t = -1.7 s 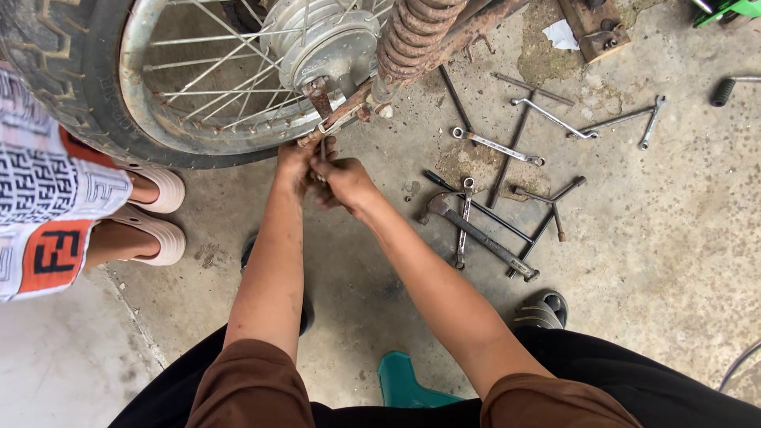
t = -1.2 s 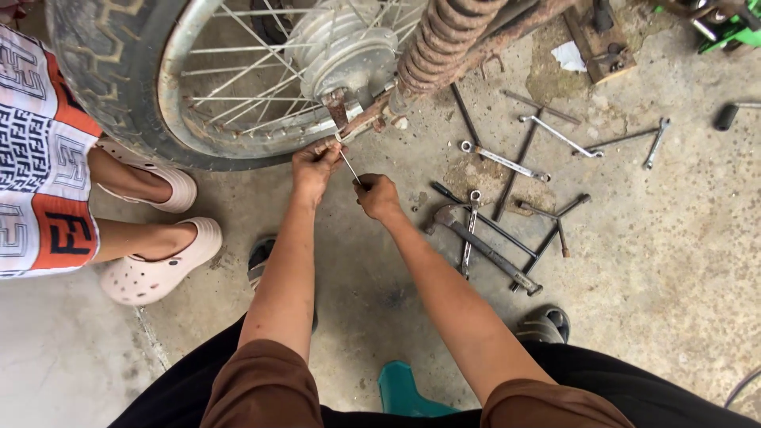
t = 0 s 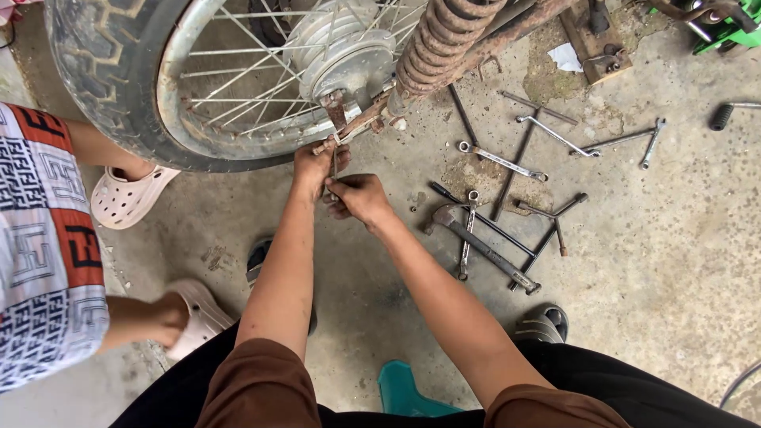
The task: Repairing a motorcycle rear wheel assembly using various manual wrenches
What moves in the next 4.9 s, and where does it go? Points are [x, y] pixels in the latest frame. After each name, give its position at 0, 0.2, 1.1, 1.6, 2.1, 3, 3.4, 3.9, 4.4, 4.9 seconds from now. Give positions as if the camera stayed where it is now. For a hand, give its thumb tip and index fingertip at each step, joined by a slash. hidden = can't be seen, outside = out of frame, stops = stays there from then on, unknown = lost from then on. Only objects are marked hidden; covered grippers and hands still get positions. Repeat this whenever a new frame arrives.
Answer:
small silver wrench: [333, 168] [333, 169] [358, 169] [358, 164] [337, 166] [362, 162] [345, 169] stops
left hand: [340, 140]/[343, 143] [339, 143]/[341, 144] [339, 141]/[337, 136] [354, 141]/[349, 132] [344, 136]/[344, 143] [360, 137]/[354, 132] [355, 139]/[353, 139] [349, 138]/[346, 135] [347, 140]/[344, 137] [353, 135]/[350, 137]
right hand: [325, 181]/[328, 190] [322, 188]/[328, 192] [355, 192]/[365, 174] [352, 170]/[360, 161] [330, 176]/[333, 184] [362, 181]/[364, 184] [341, 184]/[344, 195] [344, 188]/[348, 189] [349, 191]/[355, 193] [342, 170]/[349, 186]

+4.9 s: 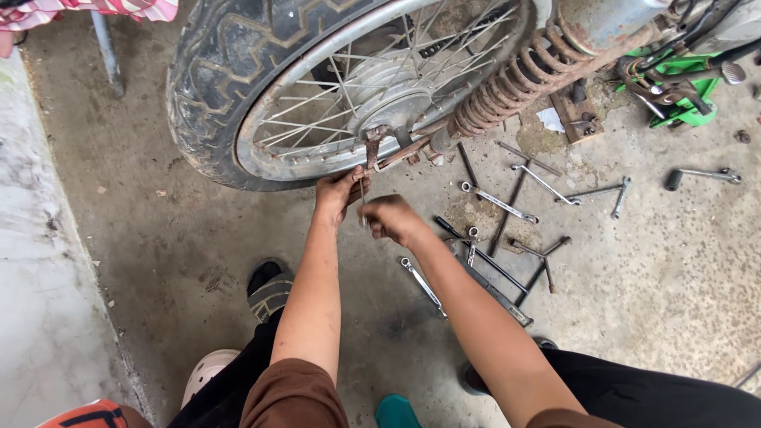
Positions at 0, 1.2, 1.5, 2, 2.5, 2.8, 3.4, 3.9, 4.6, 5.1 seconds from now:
left hand: [366, 167]/[361, 168] [362, 168]/[360, 174] [356, 170]/[353, 173] [362, 177]/[355, 167] [363, 169]/[358, 169] [349, 157]/[351, 167] [365, 172]/[360, 167] [362, 176]/[363, 167] [362, 168]/[359, 173] [363, 174]/[360, 170]
right hand: [358, 199]/[362, 214] [346, 200]/[354, 214] [343, 199]/[348, 210] [376, 209]/[379, 203] [359, 219]/[362, 230] [324, 162]/[318, 175] [368, 216]/[367, 220] [366, 222]/[363, 225] [367, 193]/[359, 207] [362, 224]/[363, 210]

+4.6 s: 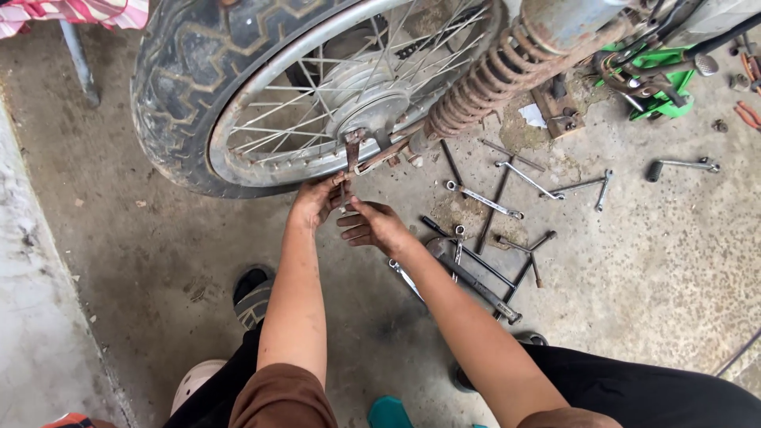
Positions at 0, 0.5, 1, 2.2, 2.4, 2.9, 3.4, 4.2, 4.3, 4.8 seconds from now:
small silver wrench: [344, 193] [348, 206] [357, 192] [335, 198] [326, 214] [355, 198] [354, 196] [335, 199] [327, 196] [354, 204]
left hand: [347, 170]/[344, 175] [348, 176]/[345, 172] [349, 186]/[345, 176] [340, 179]/[346, 176] [336, 177]/[336, 182] [352, 183]/[349, 171] [351, 188]/[346, 180] [342, 170]/[342, 175] [333, 168]/[331, 175] [347, 185]/[342, 175]
right hand: [351, 195]/[344, 210] [349, 227]/[350, 212] [357, 197]/[357, 197] [307, 210]/[307, 215] [325, 211]/[327, 226] [353, 214]/[358, 204] [354, 197]/[355, 201] [320, 204]/[322, 214] [325, 213]/[326, 222] [354, 214]/[353, 210]

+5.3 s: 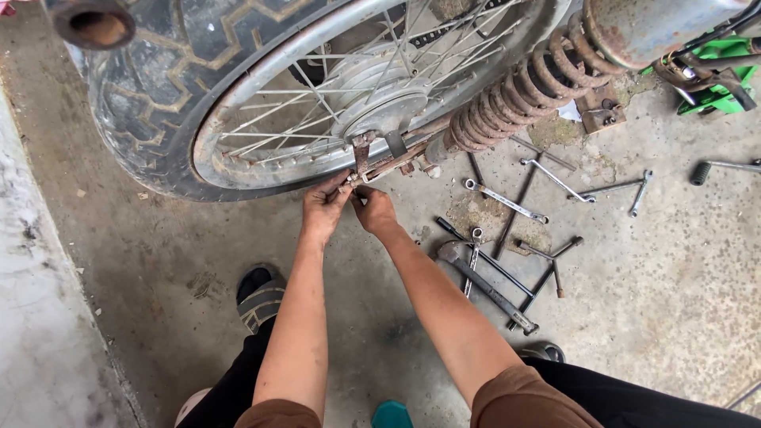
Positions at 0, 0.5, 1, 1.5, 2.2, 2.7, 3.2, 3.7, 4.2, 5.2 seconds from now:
small silver wrench: [359, 195] [361, 200] [362, 205] [367, 193] [362, 208] [344, 200] [361, 199] [362, 203] [348, 208] [357, 206]
left hand: [353, 186]/[348, 170] [355, 171]/[355, 176] [352, 180]/[351, 170] [357, 189]/[353, 174] [355, 184]/[355, 175] [353, 169]/[354, 177] [358, 177]/[354, 168] [357, 171]/[357, 169] [348, 172]/[351, 182] [357, 176]/[359, 171]
right hand: [353, 195]/[356, 192] [328, 189]/[331, 210] [362, 234]/[362, 233] [362, 196]/[361, 193] [357, 218]/[368, 220] [329, 209]/[331, 233] [360, 219]/[360, 220] [350, 217]/[351, 229] [331, 219]/[326, 229] [349, 227]/[354, 240]

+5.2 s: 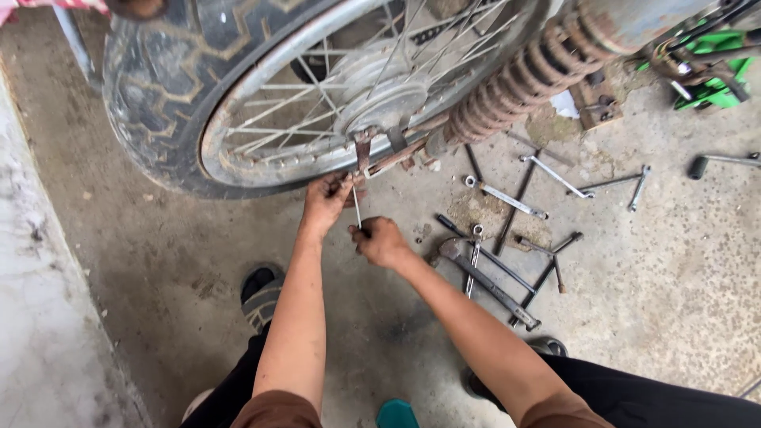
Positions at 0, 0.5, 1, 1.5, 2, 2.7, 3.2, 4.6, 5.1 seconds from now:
small silver wrench: [357, 208] [348, 207] [367, 204] [362, 209] [347, 199] [366, 196] [362, 205] [361, 205] [345, 200]
right hand: [349, 228]/[355, 242] [342, 235]/[344, 245] [359, 216]/[363, 211] [356, 215]/[365, 227] [336, 211]/[332, 231] [360, 197]/[364, 201] [353, 218]/[362, 234] [358, 225]/[366, 236] [338, 216]/[340, 241]

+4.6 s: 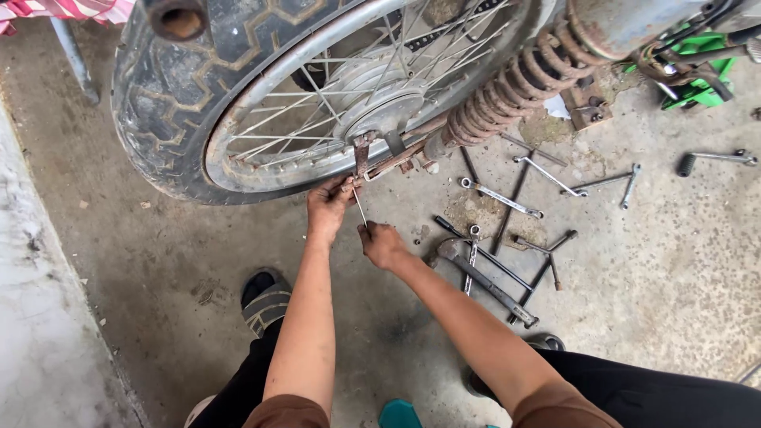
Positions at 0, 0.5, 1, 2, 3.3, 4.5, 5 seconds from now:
small silver wrench: [360, 209] [346, 204] [355, 209] hidden [356, 208] stops
right hand: [357, 229]/[366, 239] [339, 220]/[341, 244] [356, 225]/[358, 228] [345, 198]/[341, 222] [354, 219]/[356, 239] [358, 232]/[359, 250] [353, 236]/[354, 249]

